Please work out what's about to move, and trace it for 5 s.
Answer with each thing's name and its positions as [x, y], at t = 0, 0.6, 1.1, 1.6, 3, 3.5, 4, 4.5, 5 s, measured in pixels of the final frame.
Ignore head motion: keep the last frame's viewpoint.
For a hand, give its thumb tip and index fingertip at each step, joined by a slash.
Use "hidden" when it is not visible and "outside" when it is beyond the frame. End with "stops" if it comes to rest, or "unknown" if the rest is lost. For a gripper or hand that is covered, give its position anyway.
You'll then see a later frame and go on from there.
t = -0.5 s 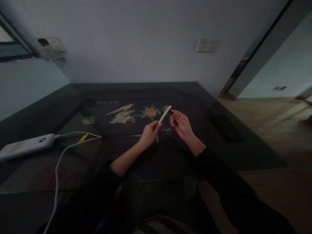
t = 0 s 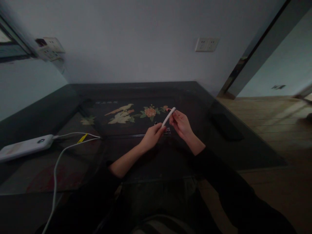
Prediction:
white toothbrush: [167, 119] [150, 113] [148, 115] [147, 129] [148, 135] [148, 122] stops
razor blade cartridge: [172, 112] [172, 109] [171, 109] [171, 110] [166, 114] [160, 121] [159, 122] [159, 122] [162, 124]
left hand: [165, 127]/[163, 133] [152, 117]/[154, 119] [149, 118]/[150, 120] [149, 124]/[148, 127] [148, 124]/[145, 129] [160, 126]/[160, 121] [159, 125]/[159, 123] [160, 125]/[159, 121] [158, 127]/[160, 124]
right hand: [173, 111]/[167, 111] [175, 110]/[168, 110] [174, 110]/[167, 111] [173, 111]/[167, 112] [167, 113]/[163, 117] [160, 122]/[159, 122] [159, 123]/[158, 124] [160, 122]/[162, 125] [166, 123]/[166, 125]

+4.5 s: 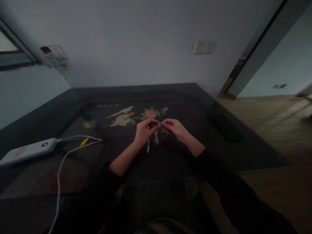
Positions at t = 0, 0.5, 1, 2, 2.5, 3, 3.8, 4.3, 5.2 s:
razor blade cartridge: [159, 124] [163, 126] [164, 130] hidden hidden hidden hidden hidden hidden
left hand: [160, 127]/[159, 123] [158, 129]/[160, 126] [161, 133]/[163, 131] [164, 132]/[165, 132] stops
right hand: [160, 124]/[162, 127] [166, 125]/[167, 126] [167, 129]/[167, 130] [169, 138]/[168, 130] stops

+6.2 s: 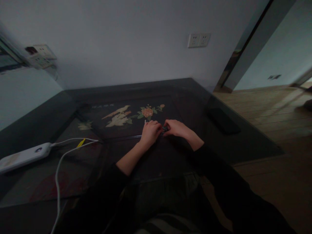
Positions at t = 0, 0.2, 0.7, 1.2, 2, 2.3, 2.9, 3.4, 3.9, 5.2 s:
razor blade cartridge: hidden [163, 128] [158, 124] [157, 121] [158, 121] [158, 120] [159, 123] [159, 122] [148, 113] [151, 114]
black and silver razor handle: hidden hidden [154, 135] [154, 135] [154, 135] [154, 135] [154, 135] [154, 135] [154, 133] [163, 119]
left hand: [162, 130]/[161, 131] [163, 129]/[161, 130] [157, 123]/[156, 124] [156, 122]/[154, 123] [158, 122]/[155, 123] [158, 122]/[157, 117] [161, 130]/[162, 117] [160, 128]/[161, 118] [150, 116]/[148, 111] [154, 118]/[151, 112]
right hand: [164, 135]/[165, 128] [165, 135]/[166, 128] [166, 135]/[165, 127] [159, 122]/[160, 121] [158, 122]/[160, 122] [159, 120]/[161, 120] [160, 121]/[161, 121] [160, 120]/[161, 122] [154, 125]/[157, 127] [162, 116]/[160, 118]

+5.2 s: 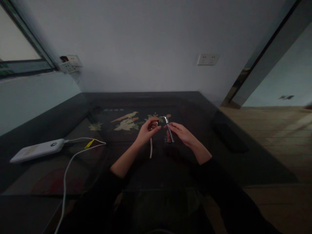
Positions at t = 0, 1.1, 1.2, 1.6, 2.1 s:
left hand: [160, 128]/[158, 121] [163, 133]/[162, 123] stops

